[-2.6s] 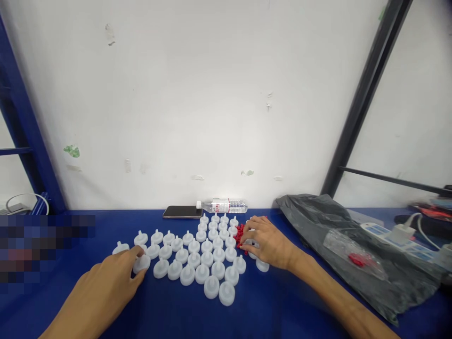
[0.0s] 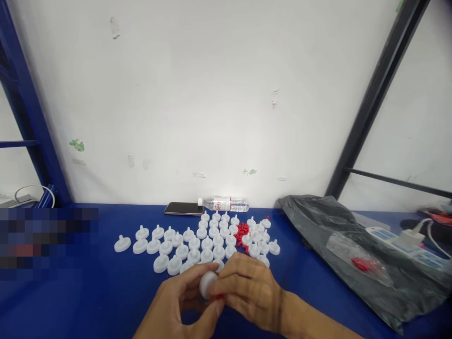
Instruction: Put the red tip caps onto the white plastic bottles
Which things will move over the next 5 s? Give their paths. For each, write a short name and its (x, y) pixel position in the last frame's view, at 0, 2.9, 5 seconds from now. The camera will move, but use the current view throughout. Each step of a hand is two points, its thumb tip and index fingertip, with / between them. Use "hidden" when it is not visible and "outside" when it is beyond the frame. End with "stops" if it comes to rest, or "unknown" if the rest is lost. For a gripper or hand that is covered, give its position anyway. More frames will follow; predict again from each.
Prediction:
white plastic nozzle lid: (208, 284) (278, 231) (278, 231)
white plastic nozzle lid: (123, 244) (188, 272) (224, 267)
red tip cap: (218, 297) (280, 226) (280, 226)
red tip cap: hidden (224, 259) (234, 267)
left hand: (228, 301)/(222, 268) (187, 274)/(192, 260) unknown
right hand: (222, 297)/(208, 294) (228, 262)/(225, 258) (232, 271)/(230, 265)

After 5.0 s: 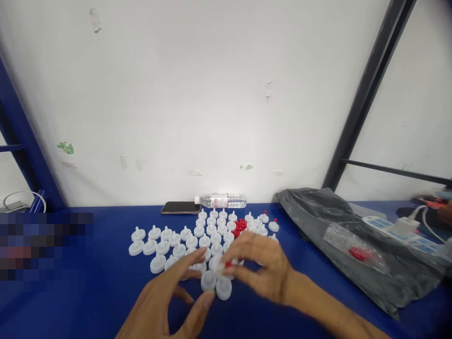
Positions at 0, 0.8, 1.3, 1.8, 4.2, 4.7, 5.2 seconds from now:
white plastic nozzle lid: (218, 266) (280, 236) hidden hidden (278, 237) stops
white plastic nozzle lid: (158, 264) (155, 267) (156, 268) (177, 267) (257, 190) (272, 213) (269, 214)
red tip cap: (228, 265) hidden hidden hidden (281, 230) stops
red tip cap: hidden hidden hidden (235, 233) (264, 184) (266, 195) (267, 203)
right hand: (227, 268)/(225, 263) (278, 225)/(279, 228) (243, 242)/(242, 242) (237, 237)/(236, 239) (260, 194)/(258, 189) (273, 206)/(273, 209) (242, 224)/(240, 222)

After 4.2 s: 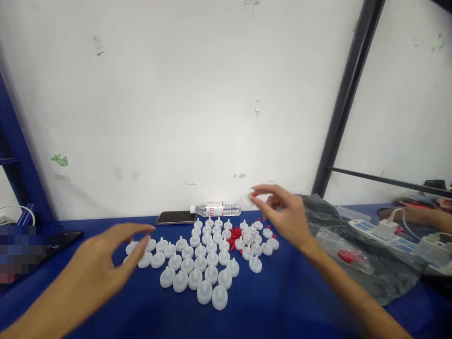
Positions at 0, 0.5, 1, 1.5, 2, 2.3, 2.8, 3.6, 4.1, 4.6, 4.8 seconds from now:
white plastic nozzle lid: (249, 200) (265, 220) (263, 221) stops
white plastic nozzle lid: (132, 248) (132, 248) (131, 247) (135, 230) (178, 229) (186, 250) (184, 246) (184, 248) (184, 251) (188, 250) (191, 252)
red tip cap: (254, 194) (257, 204) (260, 211) (262, 217) stops
red tip cap: hidden hidden hidden hidden hidden hidden hidden (229, 232) (209, 242) (198, 250) (194, 256)
right hand: (252, 203)/(250, 198) (267, 213)/(266, 216) (237, 232)/(236, 231) (232, 251)/(233, 252) (235, 251)/(236, 249) (237, 253)/(239, 252) (237, 250)/(240, 255) (234, 240)/(233, 241) (208, 245)/(206, 243) (196, 255)/(194, 250) (193, 256)/(188, 253)

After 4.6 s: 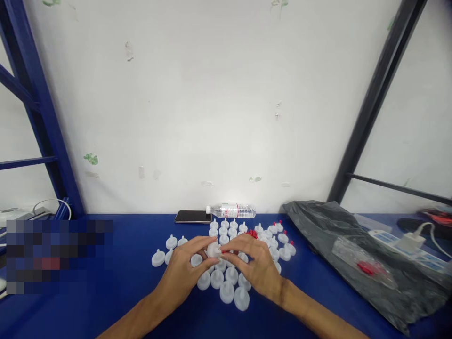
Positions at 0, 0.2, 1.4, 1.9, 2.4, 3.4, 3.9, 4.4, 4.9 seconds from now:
white plastic nozzle lid: (213, 250) (216, 253) (221, 264) (291, 215) (288, 226) hidden hidden (292, 239) (292, 239)
white plastic nozzle lid: (172, 242) (172, 242) (172, 242) hidden hidden (176, 242) (186, 231) (208, 249) (217, 255)
red tip cap: (223, 251) (219, 256) hidden (297, 208) hidden hidden hidden (294, 233) (294, 233)
left hand: (219, 259)/(219, 240) (219, 262)/(222, 241) (221, 268)/(221, 243) (181, 227)/(186, 225) (179, 235)/(181, 235) (175, 243)/(181, 238) (189, 232)/(193, 218) (209, 253)/(217, 240) (212, 260)/(223, 245)
right hand: (222, 257)/(219, 252) (219, 257)/(214, 254) (221, 271)/(217, 266) (292, 208)/(291, 211) (283, 218)/(284, 220) (259, 254)/(258, 254) (251, 250)/(250, 252) (232, 250)/(229, 250) (227, 261)/(222, 251)

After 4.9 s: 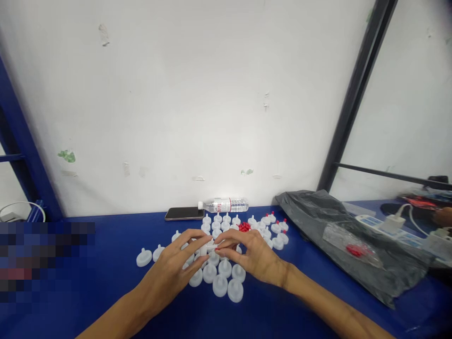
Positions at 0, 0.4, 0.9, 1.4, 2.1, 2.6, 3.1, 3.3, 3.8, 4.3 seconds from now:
white plastic nozzle lid: (208, 248) (208, 248) (210, 249) (209, 262) (286, 216) (292, 236) stops
white plastic nozzle lid: (144, 258) (144, 258) (144, 258) (144, 258) hidden hidden hidden hidden (165, 231) (204, 258)
red tip cap: (218, 247) (218, 248) (217, 258) (263, 227) (291, 207) (292, 215) (294, 225) (295, 230) stops
red tip cap: hidden hidden hidden hidden hidden hidden hidden hidden (234, 223) (214, 258)
left hand: (203, 254)/(214, 237) (207, 254)/(216, 238) (215, 258)/(215, 234) (218, 276)/(221, 250) (172, 228)/(181, 232) (172, 221)/(169, 213) unknown
right hand: (218, 253)/(214, 244) (219, 252)/(215, 247) (217, 261)/(212, 259) (215, 274)/(209, 275) (284, 208)/(286, 210) (293, 224)/(292, 225) (247, 240)/(246, 238) (246, 246)/(246, 245) (239, 229)/(234, 227) (218, 261)/(212, 258)

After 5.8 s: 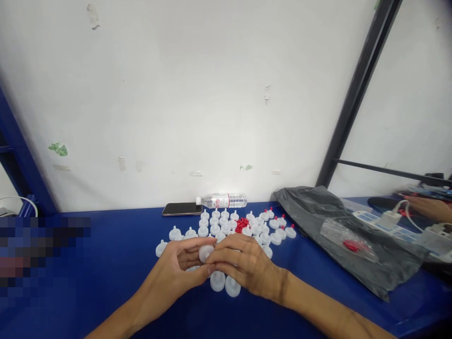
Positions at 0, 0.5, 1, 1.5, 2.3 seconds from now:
white plastic nozzle lid: (206, 253) (219, 238) (280, 208) hidden hidden
red tip cap: (219, 247) (226, 237) (284, 201) hidden hidden
left hand: (216, 266)/(218, 241) (205, 251)/(211, 234) (186, 236)/(193, 234) (165, 238)/(167, 243) (159, 255)/(172, 247)
right hand: (214, 267)/(206, 264) (229, 237)/(226, 235) (283, 203)/(280, 203) (260, 205)/(258, 207) (241, 238)/(241, 235)

